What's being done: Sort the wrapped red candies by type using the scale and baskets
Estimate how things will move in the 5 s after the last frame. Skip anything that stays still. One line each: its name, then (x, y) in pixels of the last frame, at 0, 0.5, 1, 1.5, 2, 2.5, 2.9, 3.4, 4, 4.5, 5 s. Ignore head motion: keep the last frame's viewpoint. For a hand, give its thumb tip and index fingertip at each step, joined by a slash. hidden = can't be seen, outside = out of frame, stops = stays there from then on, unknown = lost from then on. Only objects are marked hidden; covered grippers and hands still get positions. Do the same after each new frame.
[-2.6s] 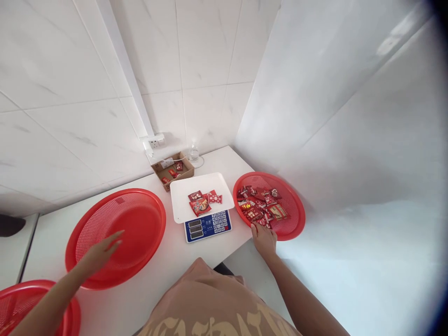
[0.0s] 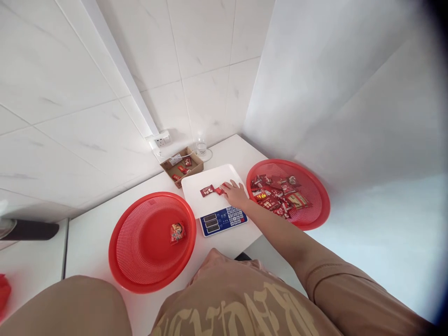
red candy packet with white dots: hidden hidden hidden (216, 230) (182, 217) stops
plain red candy packet with round logo: (219, 190) (219, 189) (221, 191) (198, 218) (175, 229) (152, 240) stops
small dark red candy packet: (207, 190) (207, 190) (207, 190) (207, 190) (207, 190) (201, 193) (171, 238) stops
right hand: (224, 193)/(220, 186) (228, 192)/(220, 186) (227, 192)/(223, 191) (206, 222)/(205, 223) (194, 202)/(192, 196) (203, 195)/(201, 195) (232, 185)/(232, 177) (269, 195)/(271, 194) (266, 200)/(268, 200) (282, 194)/(284, 194) (296, 195)/(294, 196)

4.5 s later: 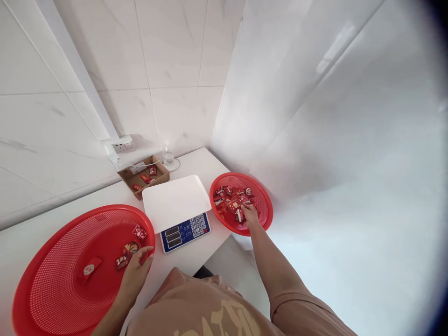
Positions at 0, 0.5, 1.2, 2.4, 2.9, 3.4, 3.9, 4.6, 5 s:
long red candy packet with circle pattern: hidden (239, 206) (193, 223) (175, 250) (172, 251) (170, 230) (172, 209) stops
small dark red candy packet: hidden hidden hidden (171, 234) (189, 201) (188, 194) stops
left hand: (151, 253)/(153, 249) (151, 254)/(152, 250) (177, 227)/(172, 216) (175, 246)/(169, 228) (173, 246)/(170, 239) (167, 235)/(163, 230) (142, 253)/(140, 246) (155, 262)/(155, 256) (160, 260)/(159, 255)
right hand: (239, 205)/(241, 204) (250, 205)/(249, 206) (193, 211)/(195, 214) (171, 228)/(169, 228) (192, 200)/(192, 198) (171, 236)/(171, 230) (218, 216)/(217, 211) (226, 229)/(227, 222) (228, 211)/(226, 209)

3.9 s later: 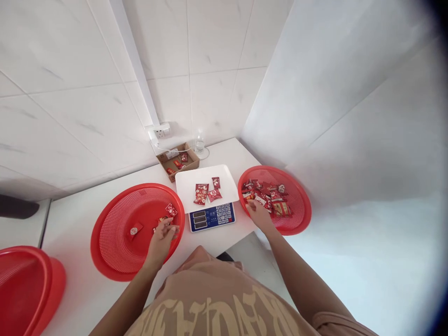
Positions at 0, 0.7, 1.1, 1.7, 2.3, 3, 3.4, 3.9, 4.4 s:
tiny orange-red candy: hidden hidden hidden hidden (234, 191) (211, 183) stops
left hand: (177, 225)/(174, 219) (186, 235)/(185, 230) (190, 235)/(188, 230) (191, 230)/(190, 227) (193, 231)/(193, 227) (183, 234)/(183, 231) (182, 237)/(183, 233) (182, 236)/(184, 233) (183, 233)/(184, 230)
right hand: (246, 206)/(245, 201) (253, 221)/(254, 215) (256, 204)/(254, 201) unknown

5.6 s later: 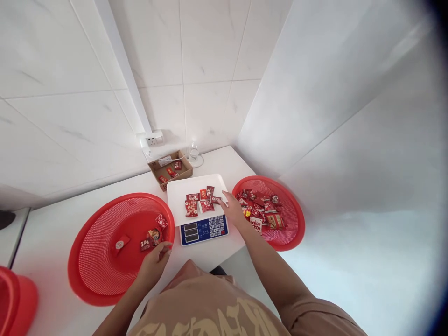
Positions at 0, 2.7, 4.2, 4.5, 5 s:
large red plastic basket: (121, 248) (105, 243) (112, 245) stops
long red candy packet with circle pattern: (191, 208) (191, 208) (142, 227) (107, 248) (107, 248)
red and white candy packet: (206, 205) (206, 205) (206, 205) (202, 207) (124, 240)
left hand: (169, 250)/(171, 245) (68, 266)/(68, 269) (143, 226)/(144, 221) (163, 255)/(158, 240) (159, 259)/(161, 243)
right hand: (221, 200)/(221, 191) (243, 234)/(245, 226) (229, 221)/(228, 210) (209, 208)/(201, 200) (182, 206)/(181, 191)

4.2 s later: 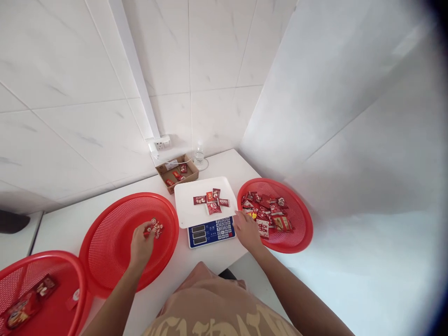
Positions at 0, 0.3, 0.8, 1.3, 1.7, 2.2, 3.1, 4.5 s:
long red candy packet with circle pattern: (153, 229) (121, 247) stops
small dark red candy packet: (199, 200) (199, 200) (199, 200) (199, 200) (199, 200) (202, 201) (157, 232) (157, 232)
red and white candy packet: (214, 207) (210, 209) (142, 237) stops
small dark red candy packet: (216, 193) (216, 193) (216, 193) (216, 193) (215, 191) (195, 196) (155, 207) (155, 207)
dark red candy with white lettering: (224, 202) (224, 202) (224, 202) (207, 210) (148, 221) stops
left hand: (154, 228)/(153, 223) (173, 257)/(167, 243) (168, 262)/(169, 245) (167, 263)/(169, 246) (166, 263)/(169, 246) (167, 262)/(169, 246) (167, 262)/(167, 246) (173, 247)/(166, 232)
right hand: (236, 223)/(235, 212) (216, 210)/(208, 202) (191, 208)/(189, 194) (208, 203)/(205, 197) (198, 205)/(201, 192) (202, 206)/(204, 199) (180, 206)/(179, 197) (232, 203)/(233, 195)

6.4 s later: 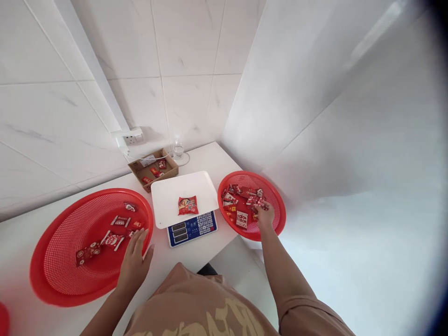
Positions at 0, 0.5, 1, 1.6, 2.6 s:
red and white candy packet: hidden (186, 249) (201, 205) stops
red candy packet with white dots: (257, 202) (175, 246) (169, 256) (182, 271) (192, 200)
small dark red candy packet: hidden (178, 264) (165, 270) (183, 285) (173, 267)
left hand: (151, 244)/(148, 230) (184, 245)/(185, 239) (170, 250)/(170, 251) (189, 275)/(185, 287) (178, 273)/(178, 257)
right hand: (256, 204)/(262, 201) (185, 261)/(175, 240) (205, 203)/(212, 190) (183, 262)/(183, 266) (176, 264)/(175, 263)

